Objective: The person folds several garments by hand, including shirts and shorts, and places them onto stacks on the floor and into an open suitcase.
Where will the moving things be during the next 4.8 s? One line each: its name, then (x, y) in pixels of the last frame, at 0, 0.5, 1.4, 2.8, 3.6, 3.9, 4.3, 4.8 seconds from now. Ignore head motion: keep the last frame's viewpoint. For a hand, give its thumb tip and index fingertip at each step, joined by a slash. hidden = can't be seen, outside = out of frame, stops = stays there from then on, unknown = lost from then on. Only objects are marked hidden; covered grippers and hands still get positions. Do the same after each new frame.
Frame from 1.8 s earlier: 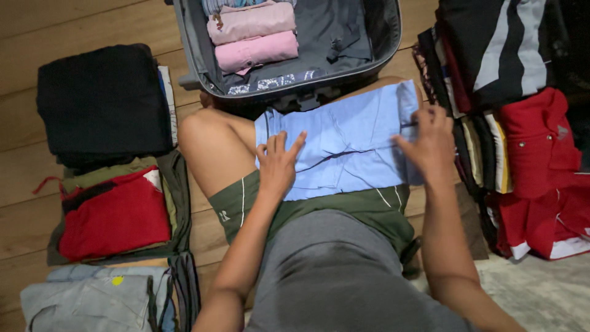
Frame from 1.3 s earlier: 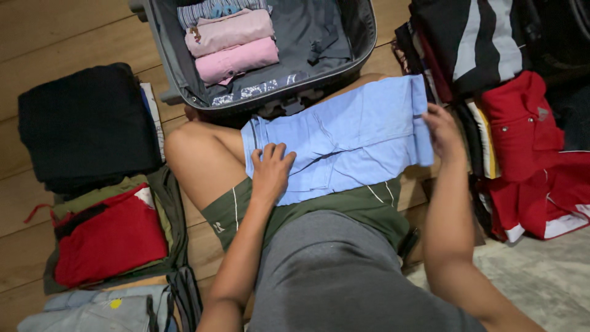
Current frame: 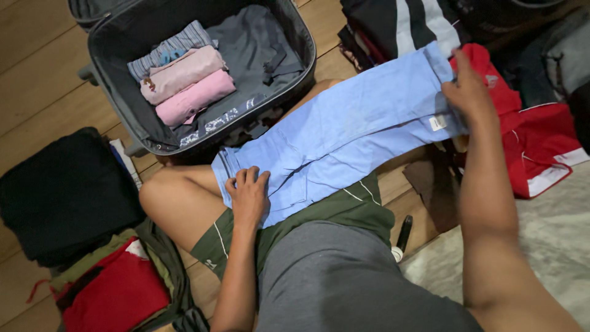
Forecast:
light blue collared shirt: (343, 136) (356, 132) (359, 129) (284, 157) (349, 124) (370, 116) (340, 131) (318, 131)
left hand: (261, 186)/(267, 173) (260, 187)/(268, 173) (261, 187)/(267, 172) (264, 179)/(251, 155) (345, 165)/(319, 107) (364, 163)/(347, 100) (364, 161)/(348, 99) (283, 141)/(291, 148)
right hand: (448, 84)/(456, 53) (465, 88)/(469, 67) (477, 81)/(462, 56) (318, 130)/(334, 103) (399, 84)/(399, 71) (431, 77)/(431, 66) (368, 106)/(365, 83) (290, 123)/(292, 102)

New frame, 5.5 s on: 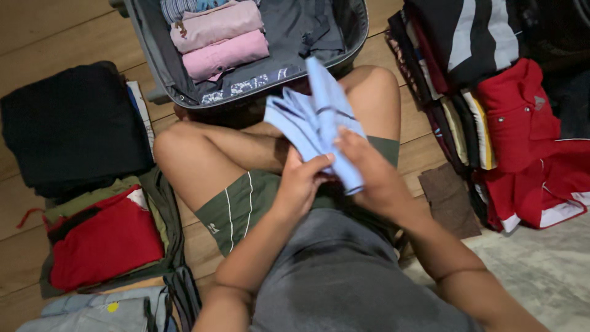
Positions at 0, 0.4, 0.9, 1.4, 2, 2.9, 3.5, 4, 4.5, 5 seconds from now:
light blue collared shirt: (318, 124) (374, 127) (372, 129) (373, 129) (445, 133) (514, 219) (514, 195) (528, 193) stops
left hand: (329, 157)/(321, 132) (328, 132)/(324, 116) (331, 122)/(333, 118) (345, 117)/(348, 92) (433, 99)/(460, 61) (589, 187)/outside (500, 164)/(532, 158) (416, 128)/(430, 112) (240, 75)/(237, 57) (250, 94)/(254, 81)
right hand: (350, 177)/(338, 140) (419, 128)/(421, 118) (430, 125)/(426, 120) (436, 125)/(432, 123) (504, 160)/(527, 141) (520, 232)/(527, 235) (520, 212)/(513, 214) (510, 109)/(538, 104) (300, 78)/(293, 63) (262, 90)/(257, 81)

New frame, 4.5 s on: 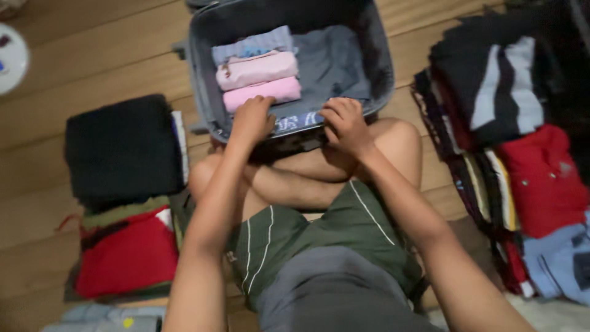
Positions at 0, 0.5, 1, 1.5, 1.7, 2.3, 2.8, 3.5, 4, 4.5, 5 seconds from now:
navy shirt with white pattern: (290, 123) (281, 121) (280, 120) (281, 120) (284, 110) (295, 72) (303, 122) (273, 134) (250, 141) (287, 176) (292, 179)
left hand: (272, 117)/(272, 101) (277, 130)/(282, 118) (274, 124)/(274, 117) (276, 122)/(279, 113) (281, 117)/(279, 102) (295, 101)/(269, 69) (299, 148)/(270, 103) (247, 141)/(241, 111) (203, 161)/(190, 117) (207, 204)/(196, 176) (210, 205)/(199, 186)
right hand: (328, 126)/(323, 114) (291, 135)/(287, 127) (275, 184)/(270, 173) (277, 193)/(272, 182) (272, 206)/(265, 194) (300, 105)/(311, 86) (309, 133)/(319, 109) (331, 140)/(322, 128) (327, 149)/(323, 135) (379, 153)/(370, 138) (409, 161)/(419, 131)

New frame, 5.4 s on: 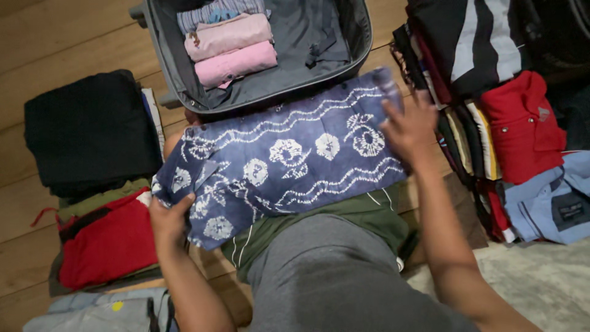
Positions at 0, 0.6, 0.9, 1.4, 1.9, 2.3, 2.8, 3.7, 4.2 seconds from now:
navy shirt with white pattern: (281, 159) (290, 155) (291, 156) (305, 152) (259, 164) (231, 172) (229, 179) (236, 173) (235, 172)
left hand: (194, 197)/(179, 178) (197, 198)/(157, 175) (199, 197)/(145, 176) (236, 194)/(205, 158) (267, 181)/(250, 150) (222, 199)/(202, 174) (199, 217)/(163, 184) (181, 172)/(139, 156) (241, 170)/(215, 141)
right hand: (383, 126)/(388, 102) (415, 109)/(419, 99) (411, 121)/(413, 109) (436, 108)/(438, 101) (317, 128)/(307, 104) (204, 169)/(195, 172) (230, 175)/(217, 149) (220, 192)/(194, 160) (252, 168)/(249, 146)

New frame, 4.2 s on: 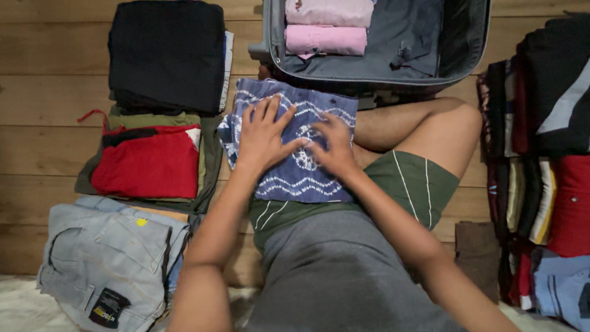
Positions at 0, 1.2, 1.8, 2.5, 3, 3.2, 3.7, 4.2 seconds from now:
navy shirt with white pattern: (295, 143) (272, 138) (264, 134) (265, 134) (243, 170) (266, 155) (280, 154) (344, 129)
left hand: (305, 143)/(293, 106) (270, 168)/(273, 173) (242, 175)/(238, 159) (244, 169)/(250, 165) (223, 204)/(237, 184) (256, 183)/(258, 164) (238, 172)/(238, 160) (290, 137)/(287, 105)
right hand: (309, 146)/(315, 124) (264, 142)/(271, 119) (256, 205)/(248, 177) (259, 199)/(246, 172) (284, 202)/(281, 149) (322, 157)/(306, 135) (327, 139)/(325, 131) (403, 139)/(402, 123)

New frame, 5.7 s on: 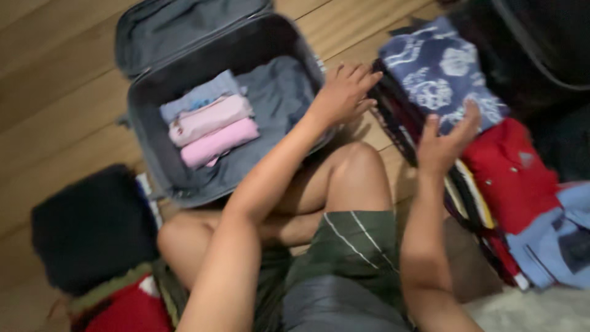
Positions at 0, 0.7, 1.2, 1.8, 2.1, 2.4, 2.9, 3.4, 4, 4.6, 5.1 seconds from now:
bright pink garment: (219, 143) (232, 138) (230, 130) (264, 158) (243, 192) (225, 202) (204, 246) (276, 240) (276, 232) (273, 233) (282, 229)
left hand: (371, 105)/(377, 72) (235, 129)/(233, 126) (242, 142)/(224, 120) (251, 182)/(230, 156) (231, 202)/(228, 183) (192, 226)/(181, 198) (129, 300)/(108, 265) (204, 280)/(193, 251) (172, 283)/(159, 259) (157, 294)/(144, 268) (156, 288)/(139, 274)
right hand: (433, 115)/(470, 101) (283, 153)/(285, 151) (281, 155)/(284, 153) (266, 174)/(259, 152) (267, 187)/(250, 170) (275, 184)/(258, 176) (287, 213)/(275, 183) (350, 209)/(355, 168) (388, 188)/(396, 167) (406, 175)/(404, 169) (423, 170)/(415, 164)

